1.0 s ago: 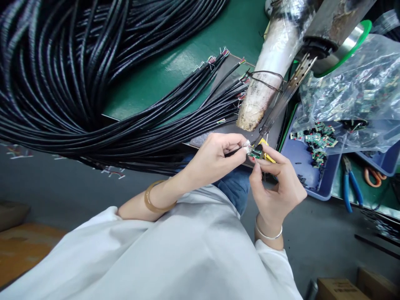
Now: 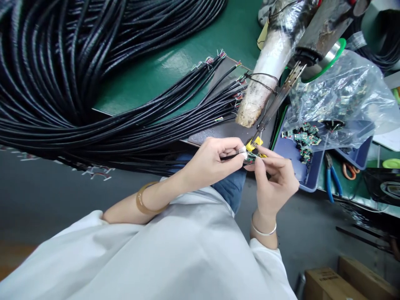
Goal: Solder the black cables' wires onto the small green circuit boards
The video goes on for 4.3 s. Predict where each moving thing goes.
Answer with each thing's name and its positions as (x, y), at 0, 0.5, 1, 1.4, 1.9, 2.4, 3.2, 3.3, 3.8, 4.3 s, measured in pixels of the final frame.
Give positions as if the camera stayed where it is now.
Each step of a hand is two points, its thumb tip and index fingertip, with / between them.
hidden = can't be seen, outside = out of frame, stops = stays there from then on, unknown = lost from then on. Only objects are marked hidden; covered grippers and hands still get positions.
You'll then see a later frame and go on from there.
black cable: (229, 157) (231, 148) (232, 147) (233, 146) (233, 148) (217, 183) (222, 161) stops
small green circuit board: (251, 158) (253, 147) (253, 149) (254, 149) (252, 152) (238, 185) (243, 159) stops
thin silver solder wire: (261, 136) (262, 133) (264, 134) (265, 134) (265, 136) (279, 138) (302, 142) (274, 144) (260, 137) (275, 152)
left hand: (244, 158)/(239, 165) (248, 147)/(248, 156) (248, 147)/(249, 157) (247, 147)/(242, 158) (245, 151)/(238, 159) (226, 189)/(228, 195) (239, 167)/(235, 168) stops
right hand: (256, 162)/(259, 162) (253, 153)/(256, 154) (254, 155)/(257, 160) (255, 156)/(256, 160) (253, 159)/(255, 163) unknown

